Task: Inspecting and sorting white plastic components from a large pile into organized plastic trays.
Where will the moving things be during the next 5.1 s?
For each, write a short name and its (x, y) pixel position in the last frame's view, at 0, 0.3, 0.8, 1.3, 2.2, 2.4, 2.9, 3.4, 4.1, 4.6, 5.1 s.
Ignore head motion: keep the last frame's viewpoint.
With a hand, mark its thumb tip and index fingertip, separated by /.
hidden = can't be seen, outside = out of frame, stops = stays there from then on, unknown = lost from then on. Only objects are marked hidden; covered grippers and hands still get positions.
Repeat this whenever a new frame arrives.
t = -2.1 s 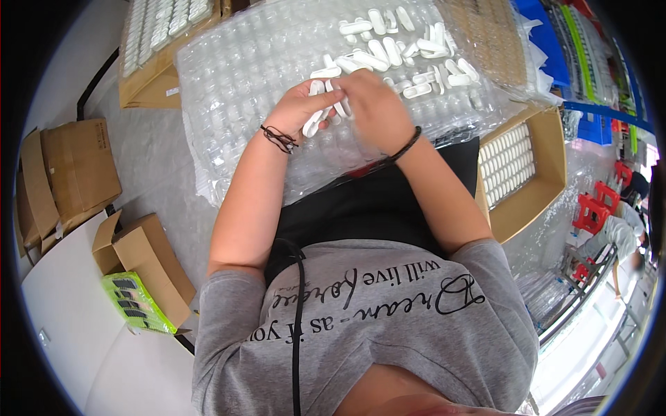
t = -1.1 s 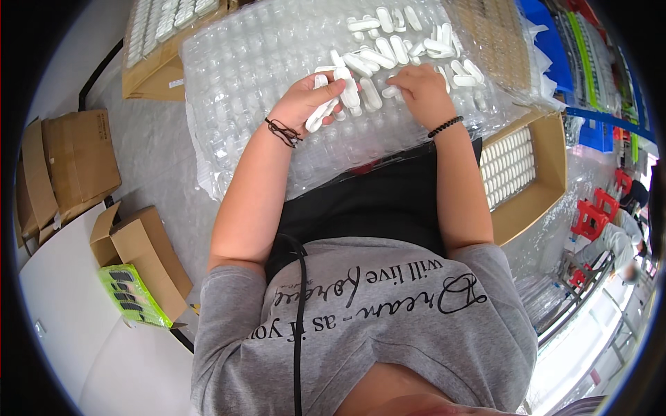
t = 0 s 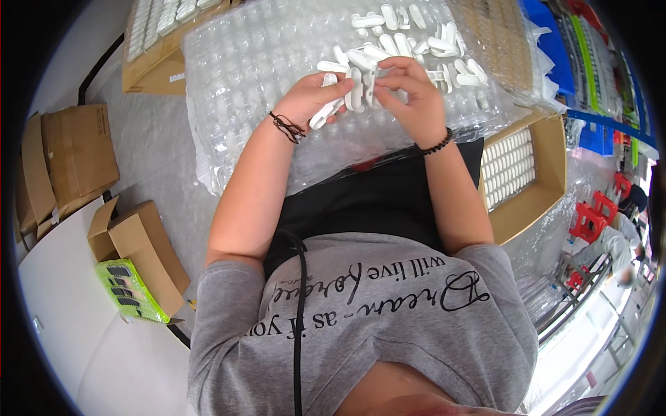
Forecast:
thin white plastic cover: (370, 86) (356, 89) (349, 96) (347, 91) hidden hidden hidden hidden hidden hidden hidden
white oblong plastic shell: (374, 91) (374, 91) (374, 91) (374, 91) (369, 90) (352, 83) (345, 83) (350, 84) (349, 85) (347, 78) (352, 85)
thin white plastic cover: hidden hidden hidden hidden (423, 84) (423, 84) hidden hidden (370, 80) (364, 81) (362, 85)
left hand: (351, 83)/(353, 84) (352, 86)/(355, 88) (354, 92)/(350, 91) (344, 79)/(351, 76) (336, 77)/(337, 76) (345, 80)/(347, 78) (348, 79)/(349, 79) (349, 82)/(351, 79) (346, 78)/(349, 80) (351, 84)/(354, 70) (347, 81)/(354, 76)
right hand: (381, 92)/(380, 85) (360, 101)/(359, 94) (356, 109)/(358, 102) (415, 86)/(403, 72) (374, 97)/(372, 93) (358, 92)/(356, 85) (398, 84)/(404, 79) (398, 89)/(407, 86) (360, 88)/(362, 77) (369, 80)/(368, 77) (367, 94)/(369, 84)

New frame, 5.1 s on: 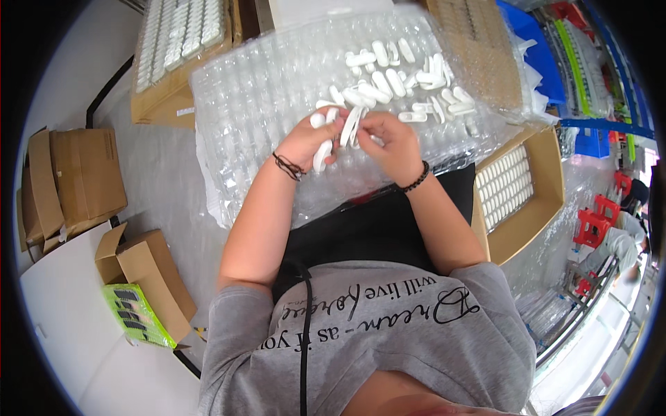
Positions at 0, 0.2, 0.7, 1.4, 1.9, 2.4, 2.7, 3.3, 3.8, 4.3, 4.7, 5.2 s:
bunch of white plastic parts: (324, 139) (325, 143) (321, 139) (321, 139) (326, 132) (318, 133) (319, 133) (294, 82) (300, 8) hidden hidden hidden
thin white plastic cover: hidden hidden hidden hidden hidden (381, 117) (367, 118) (362, 105) (354, 118) (355, 114) (359, 118) (364, 123)
left hand: (343, 122)/(350, 116) (349, 129)/(353, 125) (344, 129)/(348, 122) (344, 131)/(348, 121) (340, 125)/(348, 113) (328, 123)/(333, 116) (329, 125)/(331, 116) (293, 53)/(297, 59) outside outside/(282, 11) (332, 144)/(331, 134) (314, 150)/(306, 133)
right hand: (362, 132)/(363, 123) (361, 138)/(359, 128) (358, 133)/(355, 124) (354, 133)/(351, 123) (388, 125)/(384, 114) (386, 125)/(386, 116) (360, 129)/(363, 117) (369, 141)/(367, 136) (360, 154)/(359, 149) (360, 155)/(357, 149) (368, 155)/(363, 148) (370, 136)/(366, 125)

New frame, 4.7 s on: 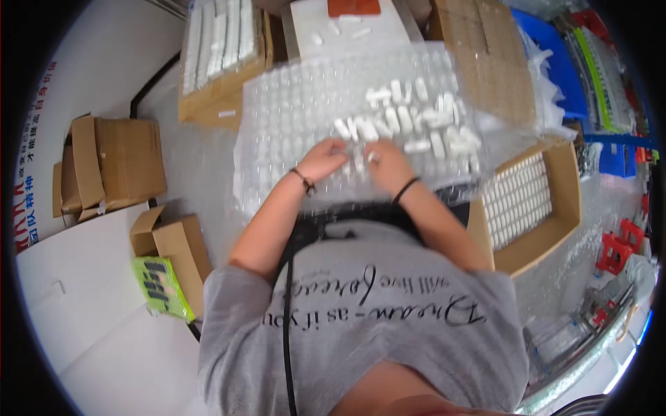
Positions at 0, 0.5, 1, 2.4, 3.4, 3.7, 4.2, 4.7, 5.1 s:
thin white plastic cover: (368, 131) (369, 136) (343, 124) (358, 130) hidden hidden hidden hidden hidden
bunch of white plastic parts: hidden (322, 143) (314, 128) (316, 126) (322, 120) (324, 125) stops
white oblong plastic shell: hidden hidden hidden hidden (333, 116) (331, 120) (325, 127) stops
left hand: (344, 152)/(345, 144) (330, 156)/(325, 142) (315, 128)/(322, 123) (312, 125)/(318, 115) (320, 128)/(321, 120) (320, 127)/(327, 119) (318, 128)/(328, 123) stops
right hand: (374, 162)/(370, 156) (373, 146)/(370, 137) (343, 133)/(334, 116) (356, 111)/(372, 106) (330, 127)/(330, 118) (331, 131)/(335, 111) (327, 133)/(327, 127) stops

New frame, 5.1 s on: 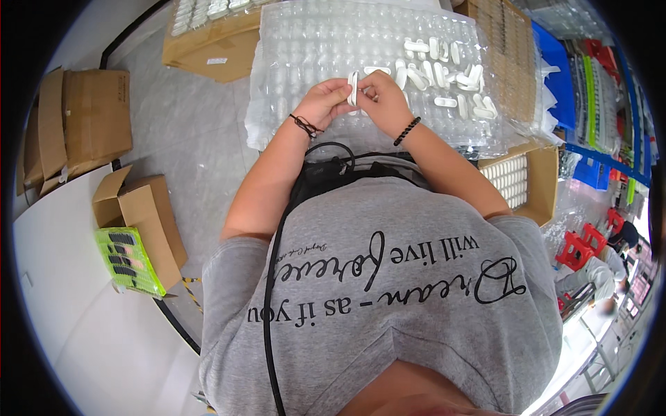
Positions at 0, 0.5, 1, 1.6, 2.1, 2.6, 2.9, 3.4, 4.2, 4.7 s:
bunch of white plastic parts: (353, 89) (353, 89) (352, 88) (354, 98) (338, 100) stops
white oblong plastic shell: (355, 89) (355, 89) (353, 88) (355, 98) (338, 100) hidden hidden hidden hidden hidden
white oblong plastic shell: hidden hidden hidden (400, 78) (403, 77) (356, 92) (350, 85) (351, 83) (355, 90) (352, 90)
thin white plastic cover: hidden hidden hidden hidden hidden hidden (370, 98) (381, 87) (361, 87) (356, 90)
left hand: (347, 89)/(354, 87) (348, 89)/(356, 83) (347, 90)/(355, 83) (351, 95)/(359, 90) (346, 90)/(344, 84) (362, 100)/(361, 84) (357, 93)/(355, 72) (346, 82)/(352, 69) (355, 92)/(360, 92) (353, 96)/(358, 91)
right hand: (359, 98)/(362, 91) (359, 95)/(361, 89) (358, 96)/(360, 91) (362, 102)/(358, 97) (399, 88)/(396, 76) (363, 90)/(357, 83) (389, 100)/(377, 95) (385, 96)/(379, 89) (363, 98)/(361, 93) (362, 96)/(359, 91)

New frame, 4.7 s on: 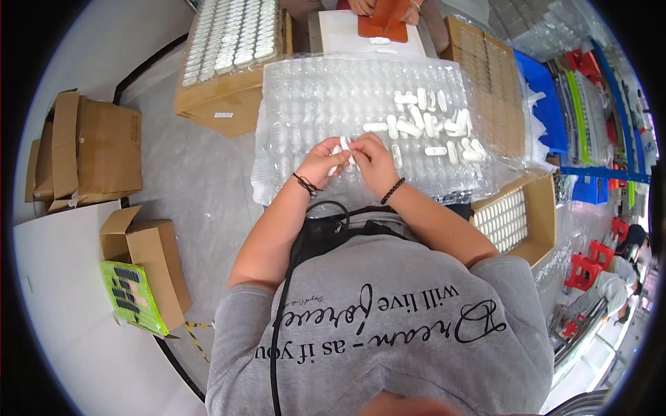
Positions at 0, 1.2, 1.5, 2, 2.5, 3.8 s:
white oblong plastic piece: (375, 127) (375, 127) (375, 128) (361, 137) (350, 148) hidden
white oblong plastic shell: hidden hidden hidden hidden (393, 127) (357, 140)
left hand: (347, 154)/(352, 148) (347, 149)/(352, 143) (342, 141)/(348, 139) (342, 141)/(348, 140) (345, 144)/(350, 140) (350, 155)/(347, 144)
right hand: (356, 154)/(353, 150) (350, 149)/(349, 144) (376, 131)/(372, 126) (370, 142)/(367, 137) (357, 154)/(354, 147) (362, 142)/(365, 144)

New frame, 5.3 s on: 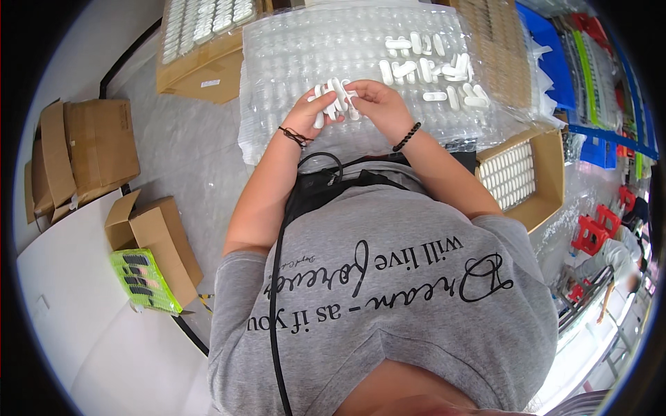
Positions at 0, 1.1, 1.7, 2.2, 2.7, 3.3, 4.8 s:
white oblong plastic shell: (386, 72) (386, 72) (384, 66) (339, 98) (344, 93) (341, 92) (349, 106)
left hand: (332, 94)/(337, 89) (335, 101)/(338, 95) (331, 93)/(336, 86) (332, 101)/(339, 93) (329, 98)/(340, 87) (328, 98)/(339, 86) (329, 113)/(345, 100)
right hand: (352, 101)/(345, 91) (343, 108)/(340, 102) (376, 76)/(383, 77) (347, 108)/(350, 105) (367, 112)/(378, 109) (379, 107)/(386, 108) (365, 96)/(365, 95)

